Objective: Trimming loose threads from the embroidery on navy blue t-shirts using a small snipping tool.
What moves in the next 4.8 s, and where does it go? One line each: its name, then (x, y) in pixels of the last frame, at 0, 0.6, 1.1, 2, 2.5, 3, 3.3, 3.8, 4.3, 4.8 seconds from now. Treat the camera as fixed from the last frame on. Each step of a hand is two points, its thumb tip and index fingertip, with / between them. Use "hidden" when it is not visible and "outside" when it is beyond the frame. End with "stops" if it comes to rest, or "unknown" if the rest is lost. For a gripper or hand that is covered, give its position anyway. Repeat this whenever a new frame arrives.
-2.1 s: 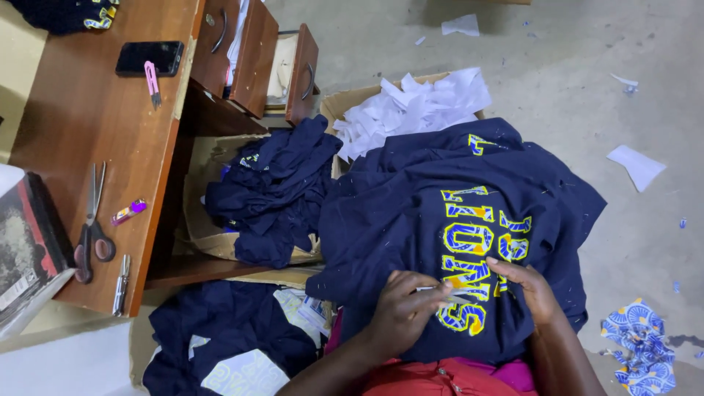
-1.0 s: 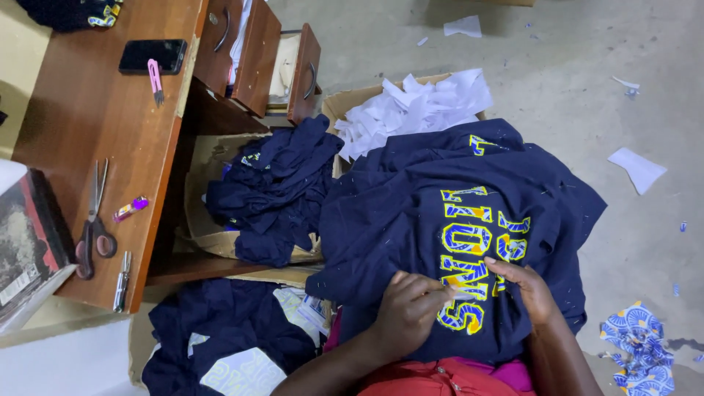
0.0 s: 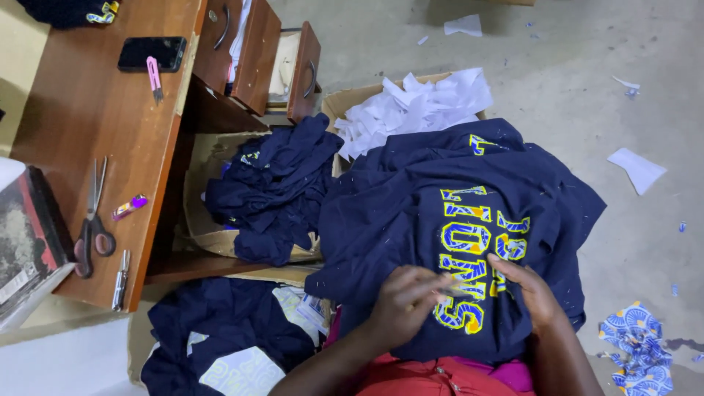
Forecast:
small red-handled thread snips: (445, 289) (436, 278) (407, 266) (430, 269) (434, 273) (432, 272) (430, 271) (413, 262) (408, 170) (423, 182)
navy t-shirt with ISK LIONS embroidery: (468, 247) (459, 253) (457, 223) (458, 222) (462, 223) (465, 224) (464, 223) (463, 221) (452, 261) (458, 236)
left hand: (442, 294)/(451, 277) (438, 281)/(440, 260) (415, 269)/(411, 248) (425, 274)/(433, 265) (435, 279)/(434, 262) (433, 277)/(434, 264) (432, 277)/(433, 262) (430, 279)/(421, 260) (412, 183)/(399, 155) (422, 187)/(433, 162)
right hand: (488, 259)/(474, 246) (459, 303)/(449, 270) (464, 253)/(465, 230) (469, 250)/(474, 225) (472, 256)/(480, 232) (473, 257)/(483, 230) (473, 255)/(479, 229) (478, 253)/(470, 232) (491, 332)/(475, 303) (519, 291)/(501, 270)

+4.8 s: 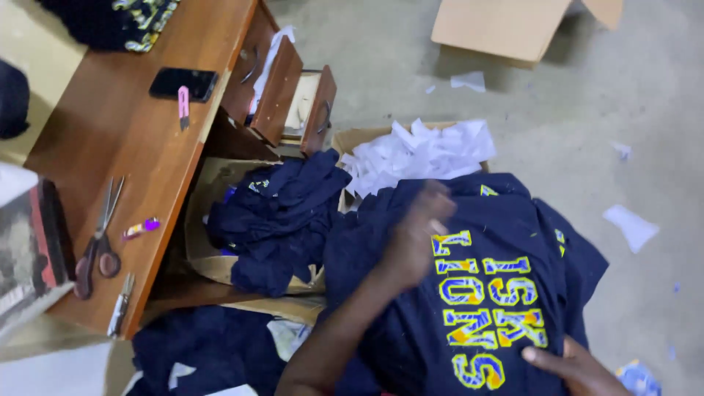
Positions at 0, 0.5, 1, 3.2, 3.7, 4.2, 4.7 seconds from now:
small red-handled thread snips: (436, 228) (337, 202) (287, 189) (344, 222) (399, 322) outside (355, 345)
navy t-shirt with ISK LIONS embroidery: (468, 286) (448, 255) (432, 232) (511, 234) stops
navy t-shirt with ISK LIONS embroidery: (280, 206) (280, 206) (267, 197) (396, 277) (409, 233) (445, 301) (469, 340)
left hand: (435, 233)/(446, 211) (461, 325)/(468, 326) (287, 191)/(292, 180) (348, 228)/(345, 214) (397, 318)/(407, 295) outside (389, 356)/(392, 363)
right hand: (520, 346)/(503, 323) (487, 280)/(478, 246) (453, 254)/(449, 229) unknown

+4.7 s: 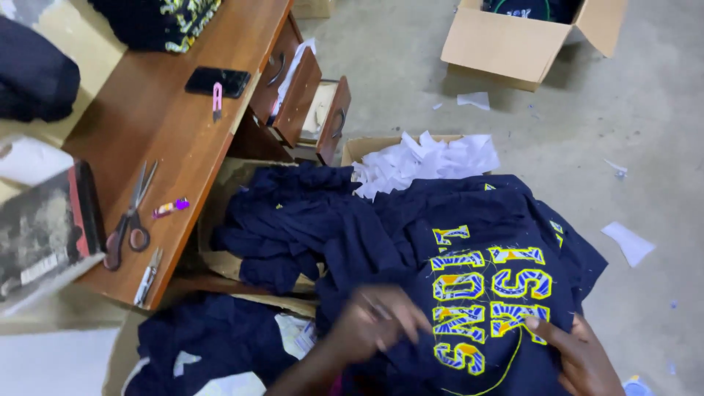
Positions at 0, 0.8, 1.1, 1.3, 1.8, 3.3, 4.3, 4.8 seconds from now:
small red-handled thread snips: (380, 310) (406, 220) (414, 191) (419, 174) (463, 298) (460, 236) (465, 228) (471, 228)
navy t-shirt with ISK LIONS embroidery: (484, 299) (469, 298) (467, 286) (457, 265) (445, 255) (455, 261) stops
left hand: (411, 317)/(412, 328) (435, 280)/(452, 270) (409, 217)/(399, 191) (416, 186)/(424, 161) (462, 286)/(479, 265) (459, 241)/(468, 216) (460, 233)/(463, 217) (463, 236)/(468, 217)
right hand: (526, 314)/(525, 286) (514, 317)/(505, 292) (528, 336)/(511, 311) (494, 318)/(486, 295) (496, 260)/(471, 259) (510, 238)/(516, 249) stops

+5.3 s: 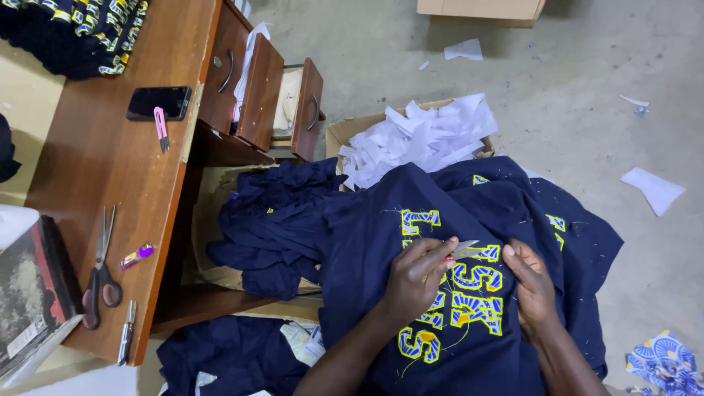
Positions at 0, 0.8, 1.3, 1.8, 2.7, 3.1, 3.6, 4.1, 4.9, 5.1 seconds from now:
small red-handled thread snips: (459, 253) (446, 254) (449, 254) (457, 253) (464, 259) (464, 258) (471, 257) (472, 253) (484, 255) (488, 255)
left hand: (449, 258)/(455, 239) (438, 261)/(440, 242) (439, 260)/(446, 242) (439, 255)/(455, 242) (444, 263)/(463, 251) (445, 260)/(464, 253) (457, 262)/(471, 249) (462, 260)/(468, 241) (473, 261)/(484, 242) (469, 258)/(487, 245)
right hand: (503, 249)/(516, 266) (505, 248)/(498, 245) (505, 248)/(499, 244) (506, 248)/(500, 244) (494, 254)/(517, 271) (496, 252)/(517, 271) (506, 249)/(527, 271) (507, 249)/(528, 273) (509, 254)/(530, 281) (512, 253)/(535, 281)

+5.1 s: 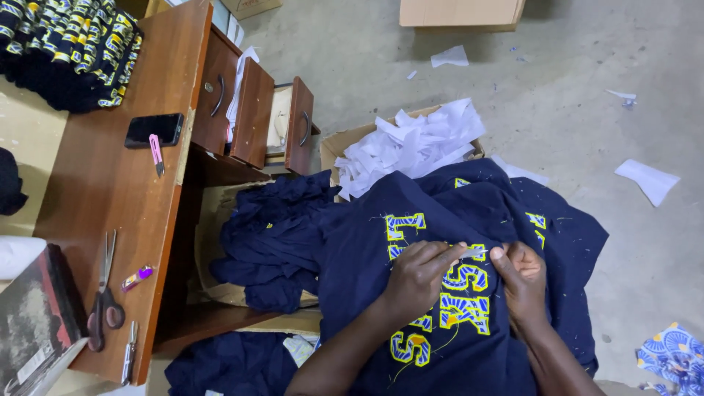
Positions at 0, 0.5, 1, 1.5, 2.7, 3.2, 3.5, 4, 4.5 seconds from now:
small red-handled thread snips: (466, 254) (450, 293) (434, 344) (431, 340) (444, 299) (458, 286) (460, 295) (458, 324) (462, 336)
navy t-shirt with ISK LIONS embroidery: (435, 280) (419, 284) (406, 315) (406, 310) (426, 295) (429, 293) (428, 294) (426, 298) (422, 304)
left hand: (449, 259)/(464, 245) (449, 307)/(442, 275) (435, 361)/(420, 323) (433, 361)/(422, 325) (443, 303)/(445, 289) (456, 294)/(459, 282) (458, 292)/(465, 291) (465, 338)/(451, 315) (465, 347)/(455, 330)
right hand: (492, 252)/(515, 278) (474, 286)/(505, 305) (453, 324)/(483, 354) (457, 322)/(484, 348) (483, 282)/(507, 296) (485, 279)/(516, 299) (487, 277)/(519, 303) (490, 294)/(516, 316) (493, 307)/(518, 333)

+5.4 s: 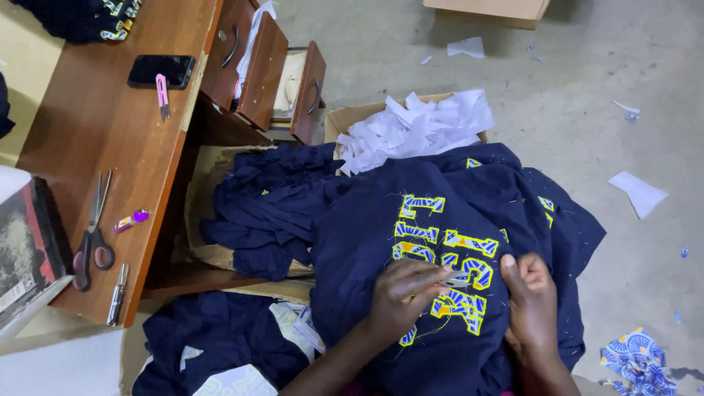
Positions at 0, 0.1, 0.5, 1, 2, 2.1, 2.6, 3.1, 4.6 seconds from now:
small red-handled thread snips: (451, 279) (453, 283) (457, 294) (459, 289) (449, 285) (451, 281) (459, 296) (463, 291) (448, 278)
left hand: (448, 288)/(450, 271) (448, 289)/(451, 272) (458, 305)/(453, 285) (461, 300)/(459, 279) (453, 290)/(451, 271) (453, 293)/(449, 274) (461, 306)/(453, 288) (458, 301)/(455, 283) (451, 287)/(451, 269)
right hand: (509, 258)/(524, 282) (511, 257)/(517, 278) (492, 264)/(514, 284) (491, 269)/(514, 285) (489, 268)/(486, 258) (488, 266)/(495, 273) (489, 277)/(510, 302) (499, 276)/(506, 285) (498, 273)/(484, 267)

